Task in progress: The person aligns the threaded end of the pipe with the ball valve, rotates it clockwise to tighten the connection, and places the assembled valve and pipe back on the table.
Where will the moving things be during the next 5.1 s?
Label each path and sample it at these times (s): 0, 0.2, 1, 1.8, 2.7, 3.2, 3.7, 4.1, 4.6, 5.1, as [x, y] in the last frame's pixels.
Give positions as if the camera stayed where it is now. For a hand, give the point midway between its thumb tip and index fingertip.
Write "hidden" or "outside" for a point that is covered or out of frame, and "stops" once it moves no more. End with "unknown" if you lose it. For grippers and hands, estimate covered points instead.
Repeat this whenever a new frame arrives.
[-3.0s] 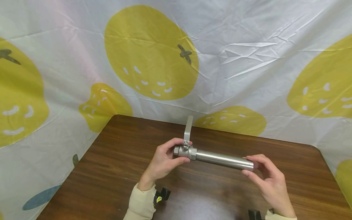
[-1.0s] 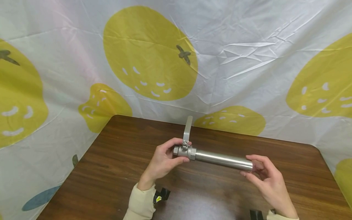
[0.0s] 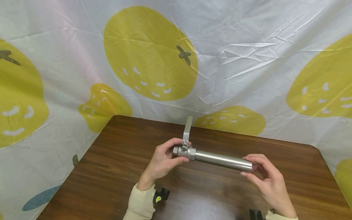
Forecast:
right hand: [242, 164] [242, 164] [243, 162] [246, 158] [243, 161] [241, 163] [241, 163] [241, 162] [242, 161] [244, 161]

